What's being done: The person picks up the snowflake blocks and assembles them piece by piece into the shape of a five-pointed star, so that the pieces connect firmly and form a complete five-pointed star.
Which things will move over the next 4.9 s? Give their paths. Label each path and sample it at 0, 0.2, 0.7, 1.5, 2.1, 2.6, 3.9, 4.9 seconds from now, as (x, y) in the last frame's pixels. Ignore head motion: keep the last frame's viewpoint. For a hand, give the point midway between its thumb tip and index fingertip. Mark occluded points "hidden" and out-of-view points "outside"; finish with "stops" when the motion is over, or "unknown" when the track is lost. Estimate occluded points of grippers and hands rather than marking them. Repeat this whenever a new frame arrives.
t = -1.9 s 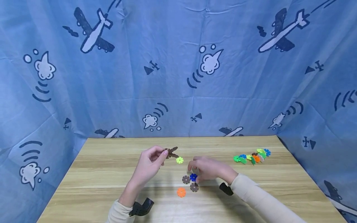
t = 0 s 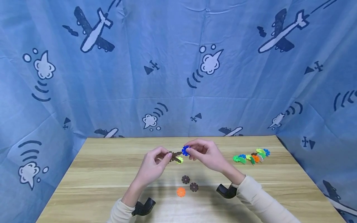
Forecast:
brown snowflake block assembly: (175, 157) (176, 158) (176, 157) (176, 157) (175, 155) (174, 155) (171, 152) (167, 150)
dark blue snowflake block: (186, 151) (185, 152) (184, 153) (184, 154) (185, 155) (184, 157) (183, 155) (178, 156)
left hand: (178, 157) (179, 157) (180, 158) (179, 156) (178, 152) (181, 149) (183, 152) (180, 149)
right hand: (192, 150) (191, 151) (191, 153) (190, 152) (192, 153) (192, 155) (193, 154) (215, 151)

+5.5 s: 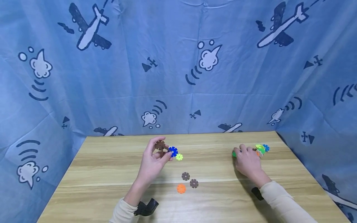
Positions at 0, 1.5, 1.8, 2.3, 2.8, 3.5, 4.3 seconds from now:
brown snowflake block assembly: (162, 147) (166, 149) (168, 150) (168, 151) (168, 150) (166, 152) (169, 156)
dark blue snowflake block: (173, 152) (179, 149) (181, 148) (181, 149) (179, 149) (177, 151) (181, 151)
green and light blue snowflake assembly: (237, 154) (201, 135) (195, 136) (191, 140) (188, 142) (187, 143) (186, 140)
left hand: (175, 146) (183, 149) (184, 149) (186, 149) (183, 150) (182, 149) (185, 152)
right hand: (243, 154) (204, 135) (197, 136) (193, 140) (191, 141) (191, 145) (192, 138)

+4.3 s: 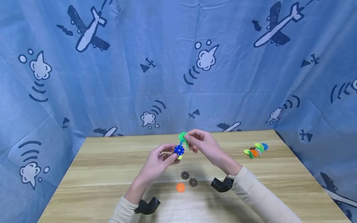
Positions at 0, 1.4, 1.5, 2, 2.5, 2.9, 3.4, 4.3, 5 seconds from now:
brown snowflake block assembly: (168, 155) (153, 149) (151, 149) (147, 148) (151, 149) (152, 148) (158, 148) (161, 149) (162, 151)
dark blue snowflake block: (179, 150) (154, 140) (152, 139) (148, 138) (151, 139) (152, 137) (158, 138) (160, 139) (161, 141)
green and light blue snowflake assembly: (183, 139) (151, 129) (149, 128) (144, 127) (148, 128) (147, 127) (153, 127) (156, 128) (155, 130)
brown snowflake block: (193, 182) (193, 182) (193, 182) (194, 178) (194, 180) (185, 160) (170, 144) (168, 145) (167, 147)
left hand: (183, 151) (157, 140) (156, 140) (150, 139) (154, 140) (154, 139) (160, 140) (163, 140) (164, 142)
right hand: (190, 137) (200, 163) (200, 170) (200, 179) (201, 179) (191, 160) (178, 143) (175, 144) (175, 146)

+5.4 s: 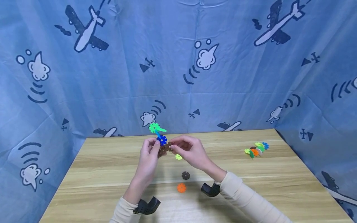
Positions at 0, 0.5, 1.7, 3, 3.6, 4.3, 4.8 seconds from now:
brown snowflake block assembly: (162, 151) (162, 153) (162, 154) (158, 153) (155, 151) (153, 153) (154, 154)
dark blue snowflake block: (162, 141) (160, 142) (158, 143) (154, 142) (150, 141) (146, 142) (146, 142)
green and light blue snowflake assembly: (156, 129) (150, 136) (146, 137) (142, 136) (137, 137) (133, 139) (133, 139)
brown snowflake block: (168, 147) (170, 145) (168, 144) (165, 142) (161, 140) (157, 140) (158, 141)
orange, yellow and green snowflake assembly: (252, 152) (252, 152) (252, 152) (252, 152) hidden hidden (242, 142)
left hand: (165, 141) (164, 145) (160, 134) (155, 135) (151, 136) (158, 140) (159, 140)
right hand: (177, 145) (178, 143) (176, 142) (189, 137) (246, 150) (257, 154) (247, 142)

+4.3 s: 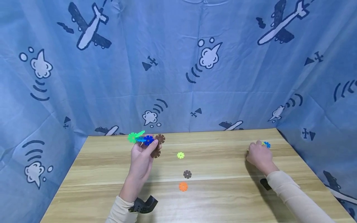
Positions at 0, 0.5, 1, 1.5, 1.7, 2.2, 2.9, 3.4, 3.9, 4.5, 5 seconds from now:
brown snowflake block assembly: (156, 152) (157, 152) (158, 152) (162, 152) (163, 152) (163, 152) (163, 153) (162, 155) (164, 153) stops
dark blue snowflake block: (148, 141) (149, 141) (150, 140) (154, 140) (155, 140) stops
green and light blue snowflake assembly: (136, 138) (136, 138) (137, 137) (141, 136) stops
brown snowflake block: (160, 139) (161, 140) (162, 139) (167, 139) stops
orange, yellow and green snowflake assembly: hidden (245, 141) (227, 120) (195, 120) (185, 125) (178, 131) stops
left hand: (161, 138) (162, 139) (163, 139) (168, 138) (169, 138) (169, 138) (169, 139) (169, 140) (170, 140) (160, 132) (152, 133)
right hand: (259, 154) (249, 141) (230, 120) (200, 119) (191, 124) (184, 130) (184, 134) stops

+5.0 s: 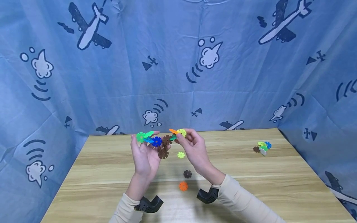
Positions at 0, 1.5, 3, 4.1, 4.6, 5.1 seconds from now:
brown snowflake block assembly: (163, 152) (143, 148) (151, 150) (157, 152) (158, 152) (161, 154)
dark blue snowflake block: (157, 142) (135, 139) (145, 140) (151, 142) (152, 143) (154, 144)
green and light blue snowflake assembly: (143, 137) (121, 136) (131, 136) (140, 137) stops
brown snowflake block: (167, 141) (145, 136) (155, 139) (162, 141) (163, 141) (165, 142)
orange, yellow and green snowflake assembly: (177, 134) (155, 129) (165, 132) (169, 140) stops
brown snowflake block: (187, 174) (187, 173) (160, 116) (151, 129) (151, 129) (153, 131)
left hand: (152, 133) (131, 132) (139, 133) (144, 130) (148, 130) (150, 131)
right hand: (184, 134) (194, 174) (168, 115) (156, 127) (157, 127) (158, 129)

